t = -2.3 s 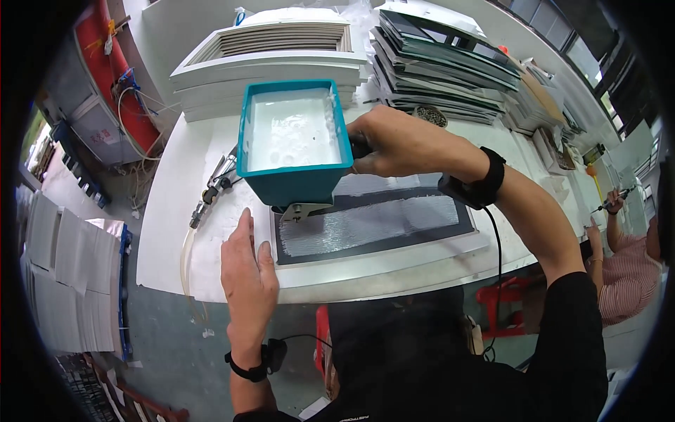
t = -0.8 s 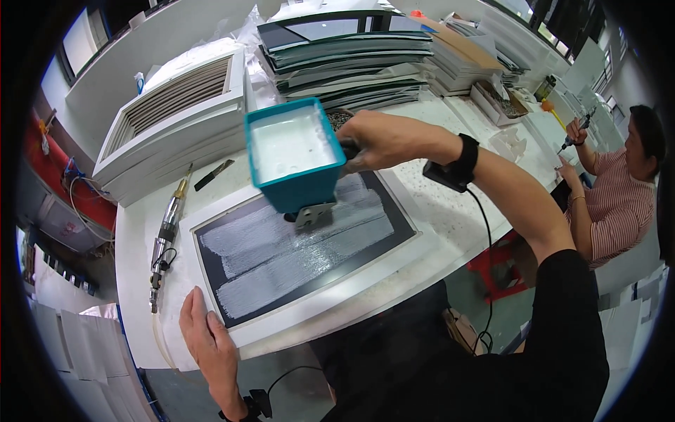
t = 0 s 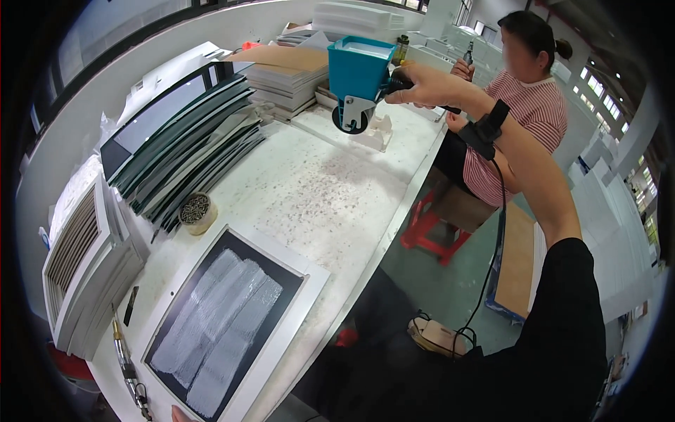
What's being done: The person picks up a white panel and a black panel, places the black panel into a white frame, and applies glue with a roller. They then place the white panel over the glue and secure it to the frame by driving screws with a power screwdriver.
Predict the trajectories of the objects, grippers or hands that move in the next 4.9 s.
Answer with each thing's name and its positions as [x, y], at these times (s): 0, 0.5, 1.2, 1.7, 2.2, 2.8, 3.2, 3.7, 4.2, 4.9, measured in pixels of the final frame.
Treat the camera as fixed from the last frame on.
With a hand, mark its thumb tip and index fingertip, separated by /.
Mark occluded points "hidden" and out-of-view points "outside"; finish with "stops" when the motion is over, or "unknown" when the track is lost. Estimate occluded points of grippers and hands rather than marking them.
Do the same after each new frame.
teal glue roller: [359, 80] [382, 87] [379, 101] [384, 94] stops
right hand: [387, 100]/[397, 96] [403, 104]/[412, 104] [396, 118]/[403, 113] [379, 89]/[383, 83] [315, 79]/[317, 73] [299, 86]/[296, 76] [292, 88]/[291, 86] [320, 59]/[328, 57] [316, 72]/[316, 75] [334, 37]/[331, 43]

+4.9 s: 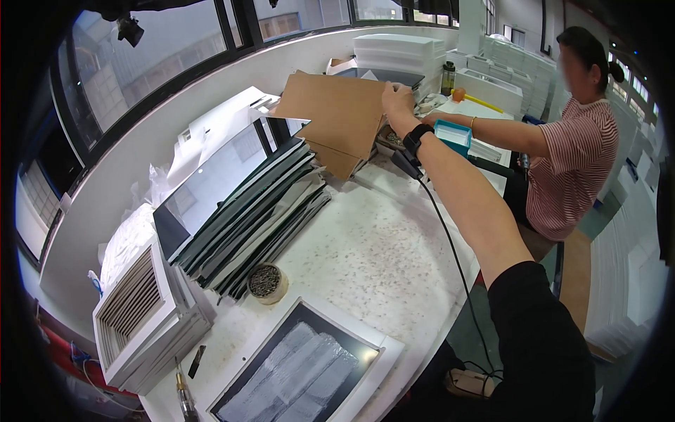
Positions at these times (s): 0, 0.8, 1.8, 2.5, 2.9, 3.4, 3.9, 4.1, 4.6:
white panel with brown back: [335, 111] [431, 156] outside [383, 417] outside [287, 410] [280, 406] stops
right hand: [386, 81]/[384, 88] [561, 143]/[549, 137] [627, 306]/[623, 291] [477, 290]/[457, 285] [448, 316]/[418, 319] [356, 289]/[337, 257] [326, 295]/[312, 267] [324, 294]/[311, 268] [315, 290]/[305, 266]

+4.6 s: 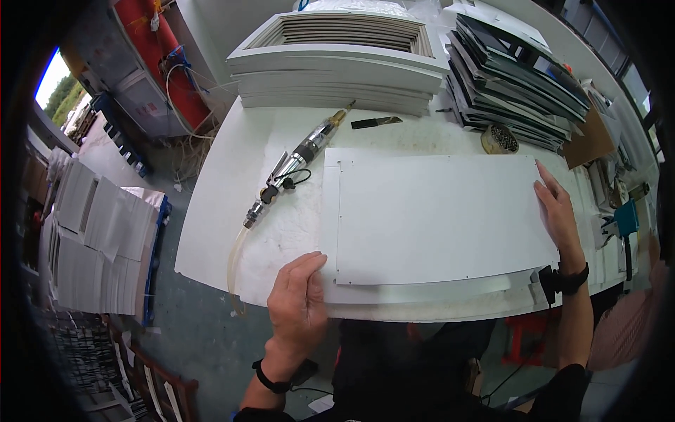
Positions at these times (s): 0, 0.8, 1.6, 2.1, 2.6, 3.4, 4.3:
white panel with brown back: [443, 219] [441, 222] [453, 227] [439, 226] [438, 230] [439, 275] [433, 275]
white frame with black insert: [436, 225] [436, 225] [436, 225] [436, 225] [437, 232] [438, 277] [431, 277]
left hand: [319, 273]/[321, 257] [324, 304]/[334, 277] [331, 305]/[333, 277] [323, 308]/[327, 279] [337, 305]/[333, 268] [289, 356]/[267, 326] [343, 337]/[339, 310]
right hand: [538, 183]/[535, 164] [527, 190]/[528, 171] [506, 208]/[515, 180] [506, 208]/[514, 186] [532, 244]/[537, 219] [530, 321]/[546, 296] [468, 327]/[456, 312]

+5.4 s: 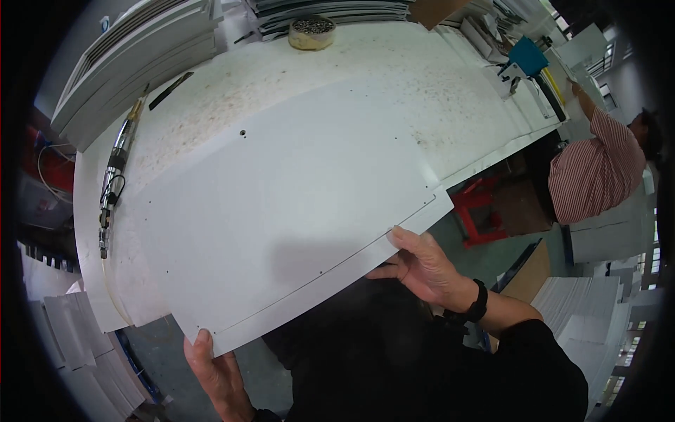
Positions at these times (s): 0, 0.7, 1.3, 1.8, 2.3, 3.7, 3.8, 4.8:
white panel with brown back: [285, 206] [293, 200] [295, 202] [306, 212] [312, 215] [278, 222] [278, 222] [253, 208]
white frame with black insert: [285, 209] [278, 209] [279, 210] [284, 217] [279, 219] [273, 210] [272, 210] [251, 198]
left hand: [200, 332]/[197, 303] [181, 326]/[187, 304] [180, 320]/[187, 302] [272, 309]/[264, 288] [275, 283]/[268, 264] [299, 326]/[290, 305] [296, 328]/[288, 307] [202, 329]/[206, 313]
right hand: [395, 229]/[373, 222] [433, 200]/[411, 202] [432, 202]/[408, 204] [429, 248]/[406, 244] [423, 231]/[400, 229] [366, 264]/[353, 242] [365, 267]/[350, 245] [346, 279]/[329, 269]

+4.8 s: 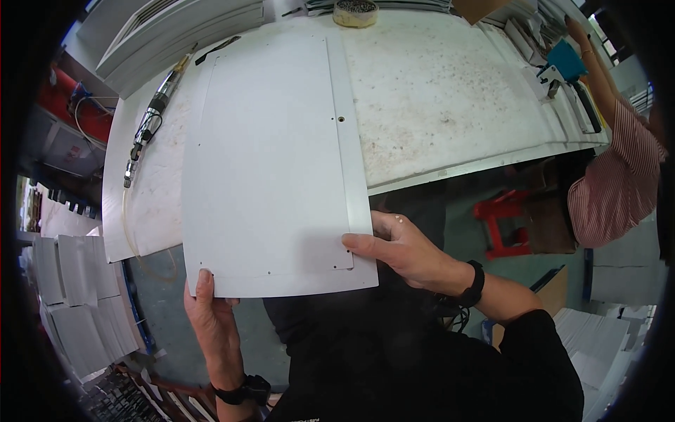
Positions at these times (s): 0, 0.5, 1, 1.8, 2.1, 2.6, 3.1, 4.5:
white panel with brown back: [270, 158] [296, 169] [272, 180] [270, 179] [295, 176] [302, 167] [302, 165] [324, 168]
white frame with black insert: [274, 160] [296, 172] [274, 183] [271, 182] [296, 179] [303, 170] [303, 168] [324, 171]
left hand: [198, 269]/[207, 257] [237, 243]/[248, 235] [264, 289]/[266, 269] [264, 284]/[266, 266] [261, 279]/[265, 261] [255, 265]/[254, 242] [252, 257]/[240, 231] [280, 244]/[277, 225]
right hand: [346, 237]/[334, 231] [331, 267]/[322, 261] [313, 239]/[311, 234] [304, 238]/[302, 221] [318, 236]/[312, 224] [328, 224]/[318, 212] [326, 223]/[323, 206] [388, 208]/[379, 191]

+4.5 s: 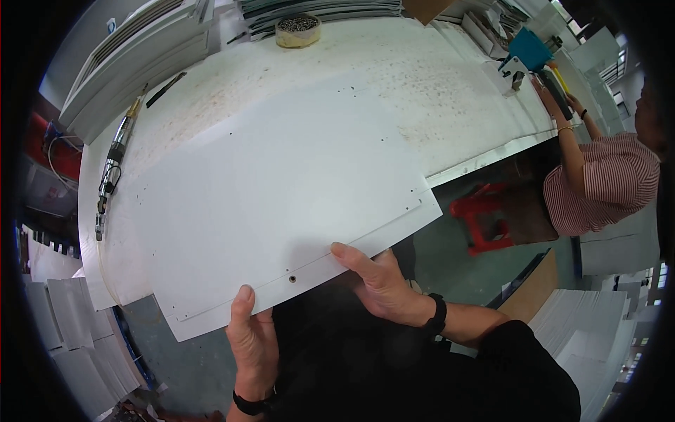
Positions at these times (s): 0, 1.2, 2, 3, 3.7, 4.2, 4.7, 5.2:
white panel with brown back: [276, 206] [271, 210] [269, 214] [275, 200] [270, 198] [277, 190] [281, 210] [272, 213]
white frame with black insert: [276, 209] [272, 213] [269, 217] [274, 203] [272, 201] [278, 193] [283, 210] [274, 213]
left hand: [243, 287]/[241, 265] [238, 315]/[239, 293] [183, 322]/[188, 302] [280, 267]/[285, 252] [334, 256]/[324, 232] [327, 272]/[312, 239] [258, 303]/[251, 270] [218, 320]/[223, 303]
right hand: [343, 241]/[336, 220] [297, 275]/[294, 255] [366, 232]/[352, 221] [392, 235]/[379, 218] [382, 245]/[367, 231] [383, 262]/[365, 251] [392, 234]/[371, 218] [377, 285]/[358, 272]

